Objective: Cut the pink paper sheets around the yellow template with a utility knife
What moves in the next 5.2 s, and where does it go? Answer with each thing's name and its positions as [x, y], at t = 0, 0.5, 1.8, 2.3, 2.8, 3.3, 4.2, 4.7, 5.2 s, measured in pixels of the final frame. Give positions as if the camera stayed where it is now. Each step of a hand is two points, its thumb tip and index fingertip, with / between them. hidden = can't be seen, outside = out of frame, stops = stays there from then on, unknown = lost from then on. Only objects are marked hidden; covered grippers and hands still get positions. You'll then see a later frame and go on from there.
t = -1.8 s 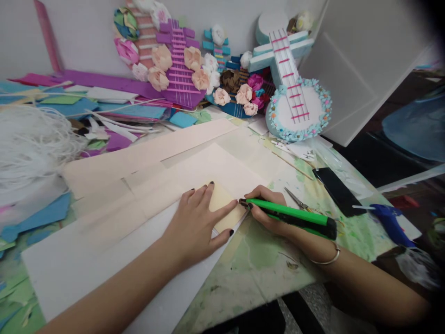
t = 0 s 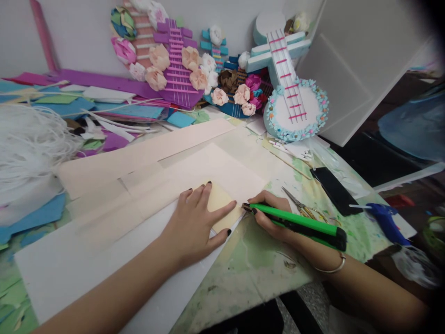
green utility knife: [293, 221] [295, 222] [290, 179] [215, 161] stops
left hand: [225, 226]/[236, 203] [224, 226]/[236, 202] [227, 231]/[235, 202] [232, 231]/[229, 198] stops
right hand: [256, 213]/[253, 211] [258, 216]/[253, 212] [250, 179]/[248, 167] [203, 167]/[200, 169] [202, 175]/[197, 173] [202, 176]/[197, 174] [201, 178]/[197, 176] [201, 176]/[197, 174] [202, 176]/[198, 172]

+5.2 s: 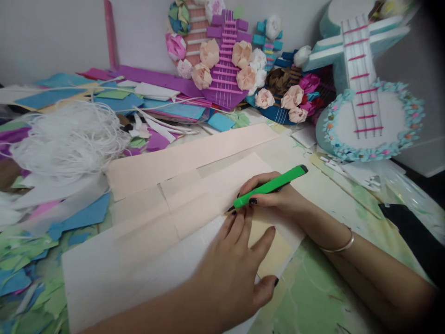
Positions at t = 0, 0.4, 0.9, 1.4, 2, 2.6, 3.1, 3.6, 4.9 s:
right hand: [250, 201]/[244, 193] [249, 201]/[248, 196] [251, 204]/[247, 197] [241, 198]/[245, 177] [241, 197]/[245, 179] [243, 196]/[248, 192] stops

